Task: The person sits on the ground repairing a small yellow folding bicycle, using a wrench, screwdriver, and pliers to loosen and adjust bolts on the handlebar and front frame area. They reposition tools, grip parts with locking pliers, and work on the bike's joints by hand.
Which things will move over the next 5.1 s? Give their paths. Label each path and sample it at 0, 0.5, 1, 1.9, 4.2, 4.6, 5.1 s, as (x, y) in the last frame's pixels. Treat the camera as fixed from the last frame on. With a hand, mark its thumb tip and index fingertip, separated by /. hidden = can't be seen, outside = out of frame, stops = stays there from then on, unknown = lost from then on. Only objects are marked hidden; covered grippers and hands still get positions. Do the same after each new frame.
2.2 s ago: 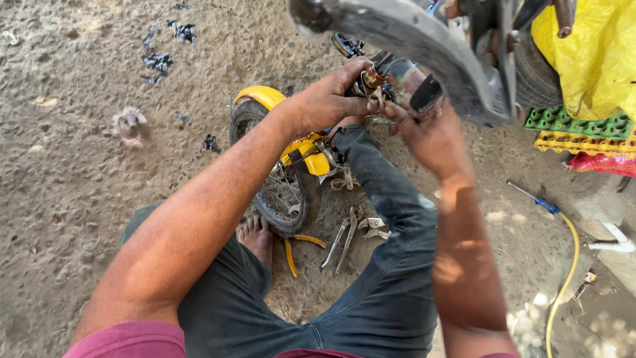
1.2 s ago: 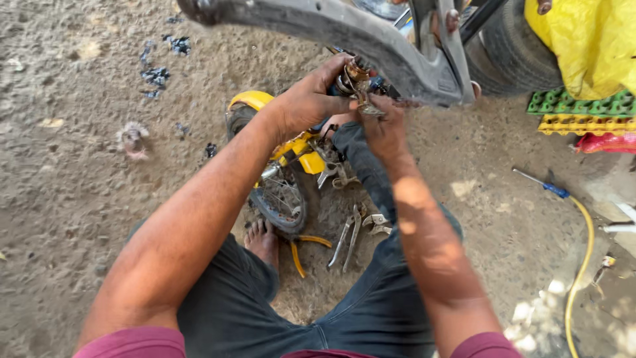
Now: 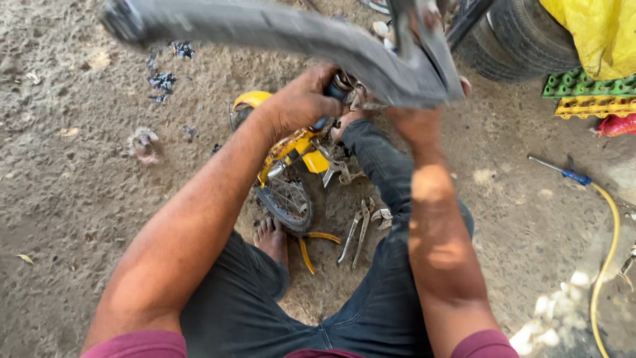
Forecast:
small yellow and blue bicycle: (312, 131) (313, 132) (317, 119) (309, 144) (308, 115) (322, 101) (314, 112)
red-handled screwdriver: hidden (379, 82) (372, 131) (381, 134) (327, 228) stops
silver groove-joint pliers: (358, 230) (358, 230) (358, 230) (358, 230) (356, 237) (356, 232) (380, 190)
left hand: (344, 109)/(358, 74) (339, 110)/(356, 54) (359, 91)/(365, 70) (384, 80)/(366, 56) (297, 88)/(296, 72) (289, 90)/(294, 72) (334, 97)/(336, 80)
right hand: (382, 97)/(386, 74) (388, 91)/(390, 78) (387, 96)/(373, 105) (399, 101)/(386, 112) (354, 204)/(361, 204) (351, 207)/(359, 202) (365, 168)/(373, 162)

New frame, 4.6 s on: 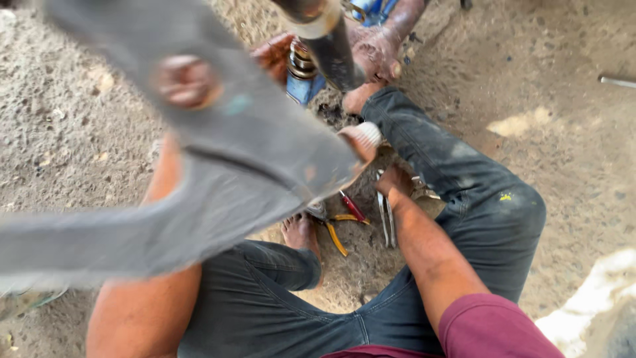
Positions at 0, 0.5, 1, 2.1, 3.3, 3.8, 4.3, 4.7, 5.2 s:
small yellow and blue bicycle: (301, 87) (299, 100) (305, 76) (317, 58) (306, 86) (306, 86) (306, 86) (306, 86) (314, 68)
silver groove-joint pliers: (386, 207) (394, 167) (406, 152) (378, 77) (374, 100) (400, 129) (394, 140) (389, 139) (418, 99)
left hand: (254, 90)/(258, 64) (313, 80)/(313, 57) (307, 110)/(282, 45) (329, 67)/(315, 36) (398, 80)/(395, 97) (404, 111)/(403, 105) (396, 116)/(399, 114) (398, 115)/(392, 88) (332, 86)/(319, 79)
right hand: (377, 180)/(387, 172) (378, 144)/(387, 133) (380, 163)/(376, 167) (422, 104)/(412, 41) (384, 168)/(399, 84) (451, 125)/(439, 120) (431, 149)/(425, 142) (394, 184)/(410, 144) (426, 134)/(426, 129)

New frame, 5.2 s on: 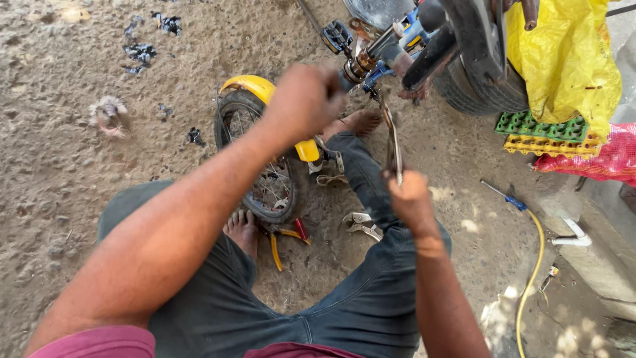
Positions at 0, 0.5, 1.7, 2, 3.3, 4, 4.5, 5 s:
small yellow and blue bicycle: (340, 85) (343, 81) (359, 79) (364, 83) (303, 117) (296, 115) (367, 72) (358, 76)
silver groove-joint pliers: (394, 141) (395, 111) (407, 93) (406, 107) (413, 106) (419, 109) (419, 100) (397, 101)
left hand: (348, 103)/(338, 95) (358, 93)/(355, 67) (379, 93)/(370, 72) (389, 110)/(369, 67) (400, 85)/(384, 69) (406, 93)/(387, 69) (396, 91)/(361, 42) (372, 97)/(357, 50)
right hand: (387, 171)/(387, 168) (398, 135)/(405, 98) (404, 104)/(420, 105) (410, 134)/(426, 132) (418, 129)/(429, 133) (421, 129)/(442, 139) (412, 105)/(431, 112) (394, 123)/(397, 125)

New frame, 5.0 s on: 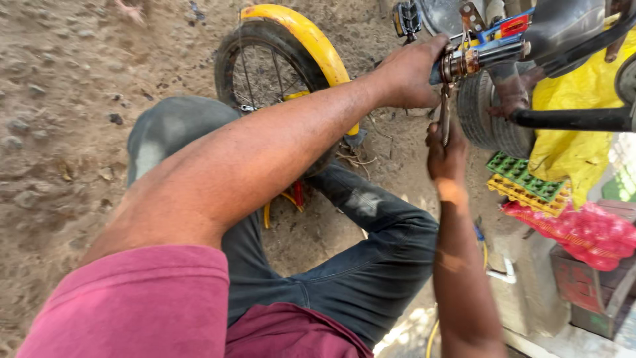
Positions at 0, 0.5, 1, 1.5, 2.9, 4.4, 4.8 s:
small yellow and blue bicycle: (434, 73) (409, 64) (368, 76) (356, 86) (370, 76) (593, 142) (440, 97)
silver groove-joint pliers: (445, 109) (404, 164) (408, 107) (409, 99) (411, 96) (411, 149) (384, 187)
left hand: (437, 98)/(443, 46) (424, 86)/(436, 44) (405, 88)/(422, 66) (395, 97)/(403, 79) (383, 77)/(396, 58) (538, 141)/(565, 96) (348, 143)/(353, 108)
right hand: (434, 130)/(434, 132) (371, 200)/(360, 170) (375, 172)/(350, 105) (373, 159)/(343, 97) (381, 95)/(373, 115) (401, 173)/(399, 196) (363, 209)/(358, 221)

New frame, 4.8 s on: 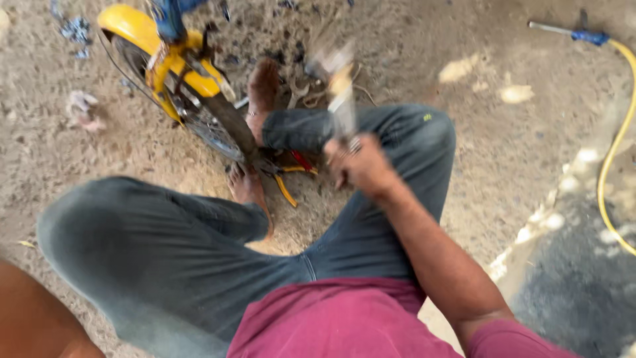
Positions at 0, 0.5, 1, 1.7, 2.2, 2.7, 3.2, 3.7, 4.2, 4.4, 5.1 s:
small yellow and blue bicycle: (171, 25) (186, 140) (171, 49) (154, 6) stops
silver groove-joint pliers: (342, 109) (596, 191) hidden hidden hidden hidden hidden hidden hidden hidden hidden
silver locking pliers: hidden hidden hidden (360, 141) (486, 73) (291, 112) (289, 103) (285, 93) (290, 92) (285, 94) (292, 98)
left hand: (156, 147)/(135, 113) (143, 218)/(124, 182) (155, 139)/(142, 91) (189, 111)/(186, 56) (277, 129)/(271, 98) (288, 150)/(337, 117) (289, 136)/(319, 103) (277, 125)/(312, 92) (279, 127)/(312, 93) (273, 113)/(307, 88) (277, 112)/(309, 92)
right hand: (333, 148)/(338, 162) (564, 179)/(549, 190) (373, 222)/(380, 217) (397, 163)/(403, 156) (492, 121)/(491, 138) (361, 169)/(338, 171) (323, 168)/(317, 172) (323, 169)/(321, 156) (323, 166)/(327, 158) (322, 168)/(314, 160) (324, 165)/(329, 146)

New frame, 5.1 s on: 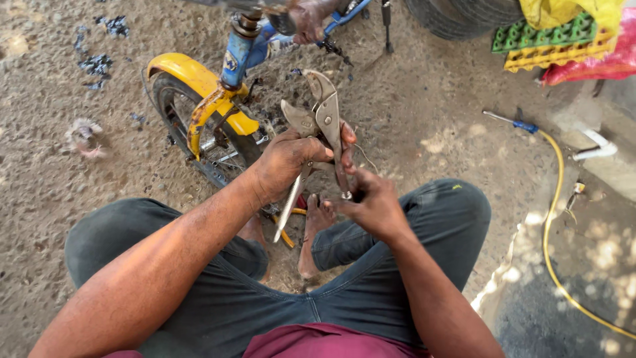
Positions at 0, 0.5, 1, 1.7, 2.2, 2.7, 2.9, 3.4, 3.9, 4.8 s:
silver locking pliers: (319, 144) (322, 132) (316, 116) (311, 85) (308, 85) (304, 84) (304, 83) (308, 83) (309, 83) (305, 86)
left hand: (324, 152)/(349, 139) (326, 142)/(350, 129) (319, 102)/(335, 89) (314, 106)/(321, 70) (308, 101)/(315, 60) (302, 105)/(314, 63) (301, 102)/(316, 61) (303, 104)/(317, 60) (304, 102)/(316, 60) (306, 100)/(308, 59)
right hand: (339, 204)/(342, 189) (341, 195)/(336, 193) (343, 170)/(344, 180) (357, 144)/(347, 160) (355, 139)/(365, 146) (350, 144)/(350, 156) (352, 138)/(364, 151) (353, 139)/(348, 155) (355, 138)/(365, 141) (347, 147)/(356, 150)

